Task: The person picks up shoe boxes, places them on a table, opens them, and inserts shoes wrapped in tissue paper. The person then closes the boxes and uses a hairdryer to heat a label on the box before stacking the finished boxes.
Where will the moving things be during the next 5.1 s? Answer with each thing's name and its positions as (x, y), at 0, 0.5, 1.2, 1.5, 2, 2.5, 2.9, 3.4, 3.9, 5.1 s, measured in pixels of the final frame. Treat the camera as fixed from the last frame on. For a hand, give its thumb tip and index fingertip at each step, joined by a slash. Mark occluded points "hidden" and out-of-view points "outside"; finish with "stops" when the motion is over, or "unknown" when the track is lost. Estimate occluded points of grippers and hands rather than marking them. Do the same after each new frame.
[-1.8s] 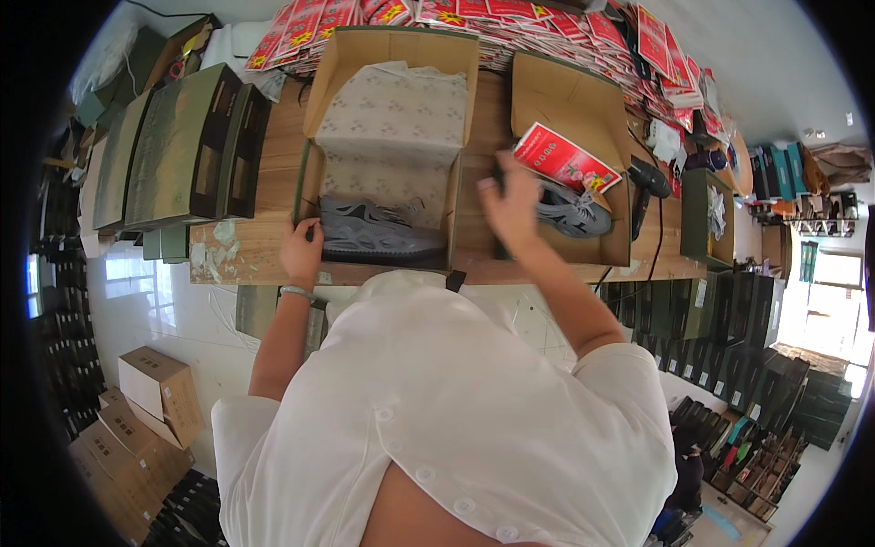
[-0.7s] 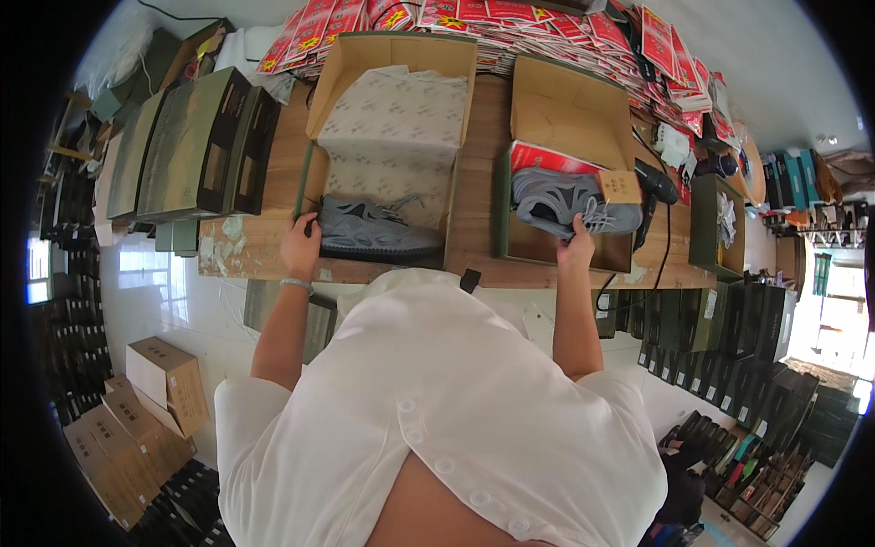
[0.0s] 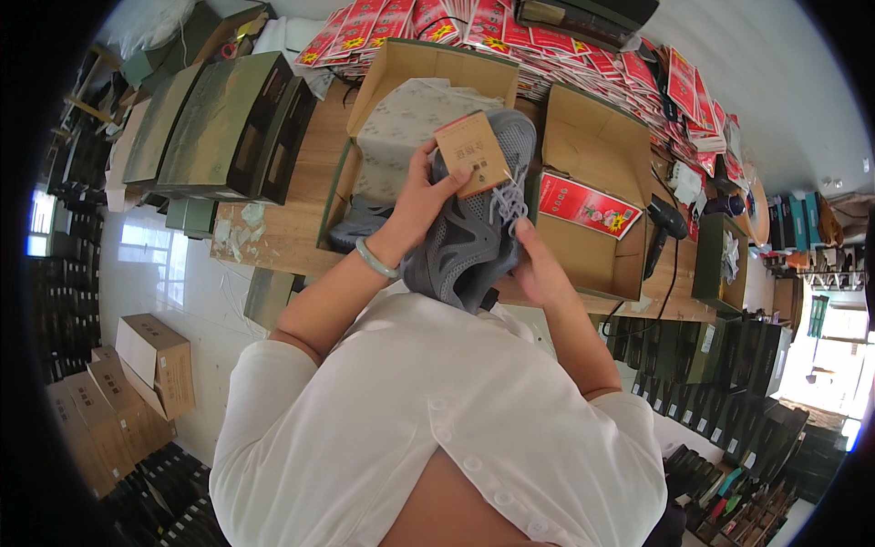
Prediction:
grey sneaker with cardboard tag: (474, 212) (444, 188) (429, 160) (417, 166) (412, 178) (413, 184) (418, 191) (418, 191) stops
red printed packet: (588, 206) (588, 206) (588, 206) (588, 206) (588, 206) (588, 206) (588, 206) (595, 202) (602, 147) (384, 135)
left hand: (467, 168)/(446, 137) (405, 169)/(377, 131) (405, 191)/(403, 168) (414, 203)/(408, 190) (389, 187)/(404, 176) (382, 202)/(377, 180) (399, 221)/(397, 191) (391, 219)/(392, 189) (393, 223)/(391, 193) (391, 182)/(389, 184)
right hand: (515, 221)/(499, 206) (488, 198)/(485, 164) (439, 186)/(458, 118) (420, 190)/(419, 130) (401, 201)/(396, 157) (401, 212)/(399, 167) (575, 192)/(592, 175) (581, 213)/(587, 192) (620, 188)/(623, 187) (430, 172)/(427, 168)

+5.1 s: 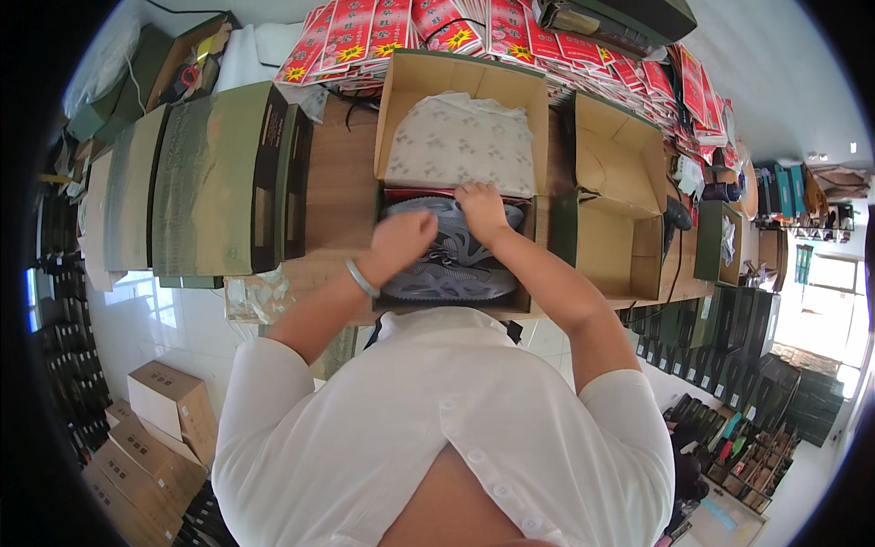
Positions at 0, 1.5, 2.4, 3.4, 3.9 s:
patterned tissue paper: (461, 144) (451, 258) (453, 250) (445, 242) (445, 242)
small red card: hidden (579, 266) (579, 266) (579, 266) (564, 240)
left hand: (433, 226)/(427, 225) (379, 328)/(392, 322) (435, 328)/(411, 307) (415, 314)/(391, 303) (393, 299)/(381, 281)
right hand: (465, 204)/(461, 199) (497, 304)/(489, 279) (464, 328)/(476, 305) (481, 304)/(496, 308) (553, 245)/(572, 238)

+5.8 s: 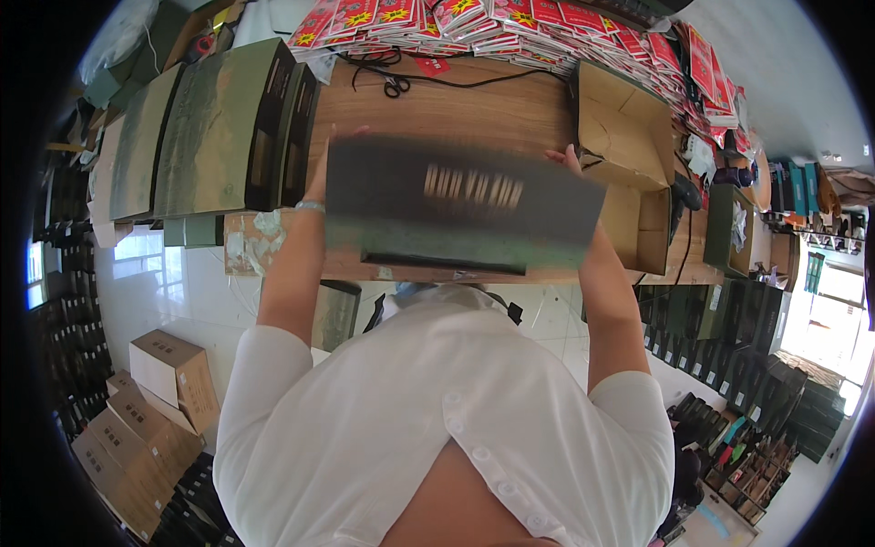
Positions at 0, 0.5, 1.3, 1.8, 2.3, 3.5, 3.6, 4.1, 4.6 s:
green shoe box with tan sticker: (462, 202) (455, 207) (283, 147) (307, 150) (321, 158) stops
green shoe box with white labels: (626, 171) (626, 171) (626, 171) (626, 171) (613, 179) (592, 204) (566, 184) (585, 166) (647, 206)
left hand: (341, 125)/(362, 120) (382, 214)/(362, 185) (339, 226)/(347, 216) (353, 233)/(359, 224) (553, 257)/(532, 238) (507, 197)/(488, 188) (482, 185)/(462, 179) (567, 189)/(535, 131) (604, 265)/(624, 201)
right hand: (577, 150)/(553, 155) (516, 217)/(537, 209) (288, 248)/(290, 189) (525, 162)/(541, 146) (647, 164)/(651, 168) (669, 239)/(650, 231) (684, 241)/(661, 227) (662, 223)/(679, 226) (665, 198)/(660, 200)

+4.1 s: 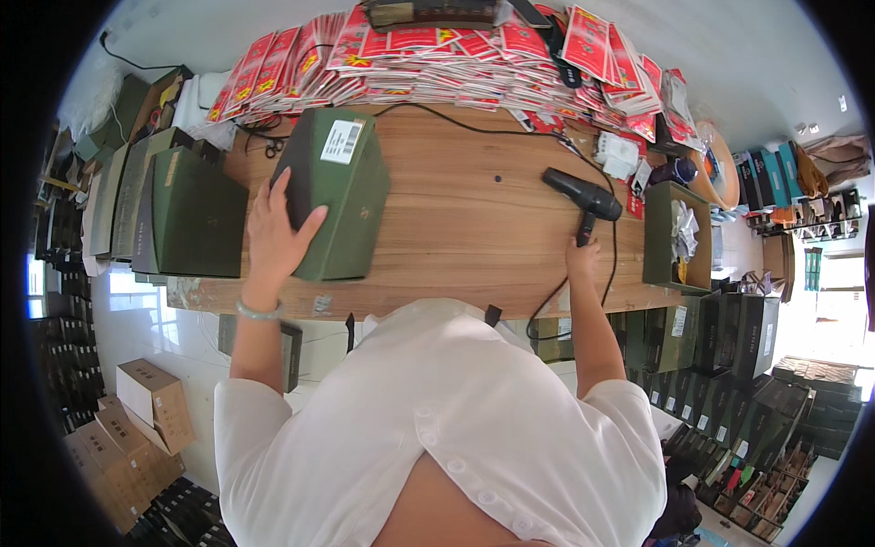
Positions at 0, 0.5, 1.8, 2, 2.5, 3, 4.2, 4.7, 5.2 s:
green shoe box with white labels: (332, 191) (399, 215) (407, 224) (407, 225) (407, 217) (406, 222) hidden hidden hidden
black hair dryer: (591, 198) (587, 190) (556, 192) (559, 192) (554, 211) (562, 213) (543, 172) (539, 190) (536, 208)
left hand: (325, 218)/(286, 172) (390, 292)/(376, 216) (419, 290)/(389, 211) (418, 289)/(385, 210) (424, 281)/(373, 206) (402, 251)/(346, 202) unknown
right hand: (571, 240)/(597, 240) (572, 210)/(569, 214) (565, 263)/(577, 223) (566, 263)/(577, 224) (569, 279)/(579, 241) (568, 282)/(581, 242) (559, 249)/(570, 211) (549, 265)/(563, 224) (551, 278)/(562, 238)

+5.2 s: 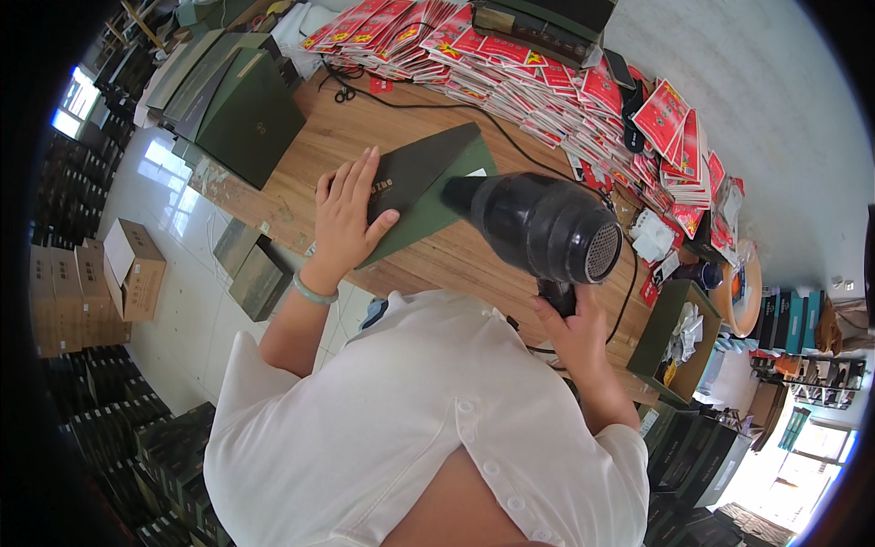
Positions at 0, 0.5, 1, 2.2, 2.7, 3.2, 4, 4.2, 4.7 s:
black hair dryer: (541, 226) (535, 232) (545, 244) (567, 187) (561, 192) (569, 198) (555, 207) (563, 213) (567, 228)
right hand: (529, 300)/(557, 268) (525, 304)/(552, 271) (533, 315)/(559, 283) (554, 267)/(583, 239) (547, 271)/(576, 243) (554, 276)/(584, 249) (541, 285)/(571, 256) (546, 289)/(575, 261) (550, 304)/(577, 274)

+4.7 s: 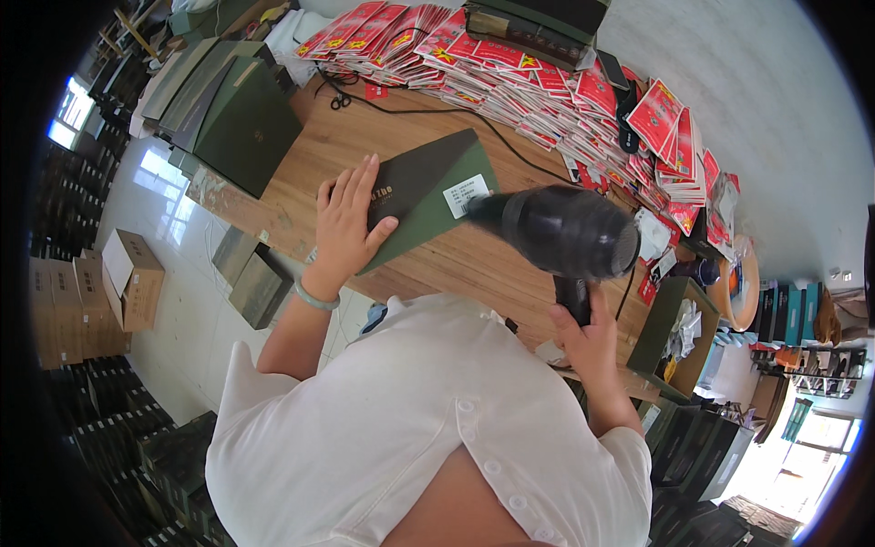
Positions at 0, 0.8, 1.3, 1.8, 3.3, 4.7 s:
green shoe box with white labels: (416, 196) (389, 164) (393, 159) (402, 160) (420, 216) (420, 212)
black hair dryer: (566, 232) (554, 207) (566, 201) (596, 239) (581, 235) (581, 235)
left hand: (400, 219)/(372, 159) (383, 191)/(357, 135) (390, 198)/(368, 135) (390, 231)/(370, 140) (397, 282)/(409, 199) (397, 277)/(407, 195)
right hand: (551, 307)/(577, 277) (508, 271)/(547, 250) (514, 256)/(544, 244) (585, 256)/(576, 268) (494, 210)/(485, 175) (499, 202)/(497, 172)

